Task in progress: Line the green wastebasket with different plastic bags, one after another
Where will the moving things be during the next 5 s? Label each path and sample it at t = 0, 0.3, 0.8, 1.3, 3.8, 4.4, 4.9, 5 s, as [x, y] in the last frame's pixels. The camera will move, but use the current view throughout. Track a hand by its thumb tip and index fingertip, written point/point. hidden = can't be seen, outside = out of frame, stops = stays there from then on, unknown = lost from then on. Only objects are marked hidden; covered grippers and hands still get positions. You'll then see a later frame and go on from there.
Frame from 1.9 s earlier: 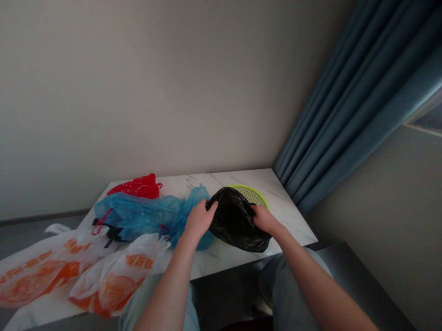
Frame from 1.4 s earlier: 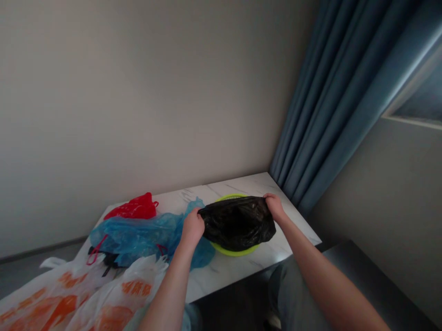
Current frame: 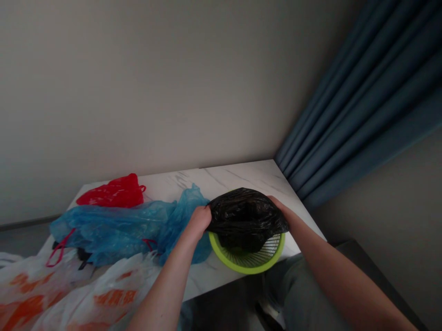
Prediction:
black plastic bag: [247, 219] [247, 219] [248, 220] [251, 225] [242, 226] [244, 225] [246, 228] [246, 229]
right hand: [260, 197]/[258, 202] [262, 204]/[264, 207] [284, 198]/[278, 195] [290, 242]/[286, 237] [272, 200]/[266, 209] [272, 201]/[270, 203] [277, 202]/[277, 198] [278, 201]/[277, 199]

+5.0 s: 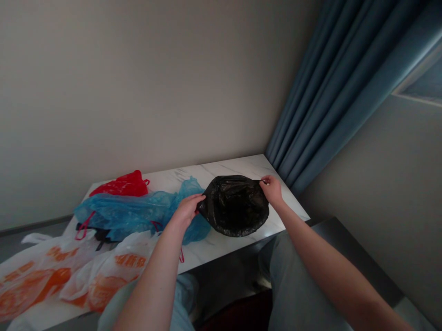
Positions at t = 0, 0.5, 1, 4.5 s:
black plastic bag: [235, 205] [234, 204] [231, 212] [226, 217]
green mesh wastebasket: hidden hidden [239, 217] [251, 235]
left hand: [207, 197]/[206, 196] [206, 193]/[206, 189] [204, 189]/[202, 185] [196, 197]/[190, 188]
right hand: [261, 182]/[261, 181] [252, 188]/[247, 186] [244, 192]/[241, 195] [252, 193]/[251, 194]

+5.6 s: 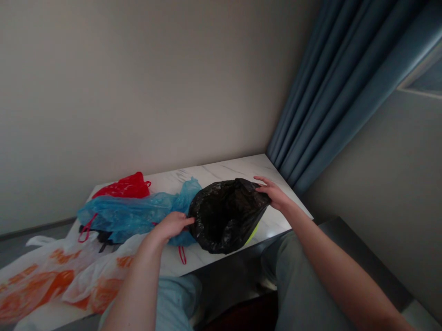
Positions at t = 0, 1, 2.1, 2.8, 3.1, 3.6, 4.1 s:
black plastic bag: [227, 215] [239, 211] [231, 205] [229, 206] [229, 206] [234, 205] [235, 206]
green mesh wastebasket: [251, 234] [241, 215] stops
left hand: [198, 218]/[187, 224] [210, 201]/[209, 205] [176, 198]/[175, 196] [178, 199]/[182, 201] [176, 199]/[179, 197] [180, 196]/[177, 206] unknown
right hand: [257, 190]/[253, 178] [260, 180]/[259, 188] [281, 181]/[282, 179] [276, 176]/[273, 178] [275, 179]/[276, 181] [286, 174]/[278, 168] [269, 175]/[269, 173]

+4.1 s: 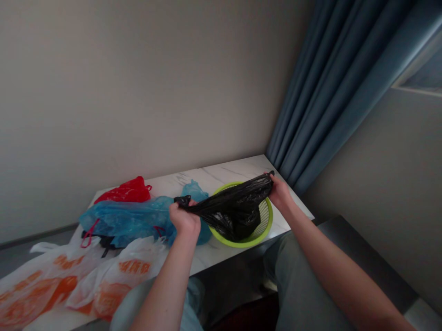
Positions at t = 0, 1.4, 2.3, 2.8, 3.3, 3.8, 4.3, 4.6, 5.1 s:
black plastic bag: [235, 208] [239, 218] [243, 216] [237, 217] [236, 215] [232, 211] [234, 212] [234, 198] [242, 201]
right hand: [268, 175]/[268, 173] [236, 200]/[226, 198] [236, 191]/[239, 195] [236, 204]/[235, 195] [246, 201]/[239, 195] [234, 203]/[236, 198] [241, 194]/[242, 198] [264, 180]/[266, 188] [270, 176]/[270, 182]

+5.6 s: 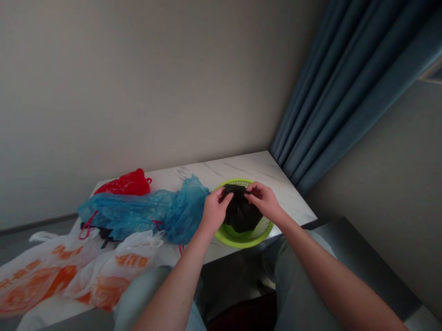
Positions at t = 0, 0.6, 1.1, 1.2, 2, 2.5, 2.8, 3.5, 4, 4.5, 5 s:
black plastic bag: [241, 209] [240, 209] [165, 158] [160, 160] [174, 177] stops
blue drawstring plastic bag: [188, 210] [188, 210] [188, 210] [188, 210] [188, 212] [181, 187] [183, 163] [224, 185] [245, 183] [242, 196] [231, 203]
left hand: [234, 194]/[234, 192] [234, 195]/[234, 193] [149, 180]/[147, 182] [149, 186]/[147, 187] [195, 225]/[189, 214] [168, 196]/[170, 196] [151, 197]/[162, 185] [224, 220]/[216, 195] [152, 199]/[156, 196] [217, 205]/[223, 197] [197, 191]/[199, 190]
right hand: [245, 195]/[248, 194] [245, 189]/[245, 193] [252, 187]/[251, 183] [249, 189]/[249, 186] [248, 194]/[248, 194] [250, 185]/[248, 189] [226, 233]/[232, 193] [240, 194]/[236, 198] [273, 178]/[268, 186] [258, 180]/[254, 191] [250, 193]/[258, 182]

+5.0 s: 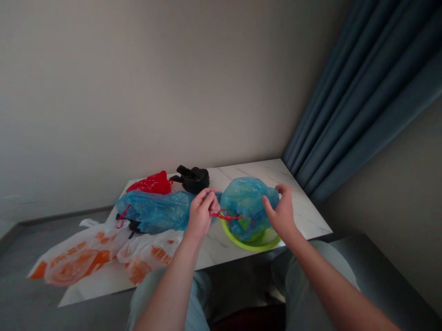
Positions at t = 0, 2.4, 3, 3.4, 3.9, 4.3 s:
blue drawstring plastic bag: [248, 205] [254, 211] [258, 216] [264, 211] [271, 212] [266, 213]
left hand: [216, 193]/[218, 192] [223, 198]/[224, 202] [256, 219]/[259, 221] [241, 193]/[247, 195] [250, 207]/[253, 205] [245, 204]/[247, 208]
right hand: [263, 199]/[272, 189] [292, 195]/[294, 196] [277, 204]/[276, 208] [288, 188]/[286, 187] [297, 183]/[290, 185] [284, 193]/[281, 191]

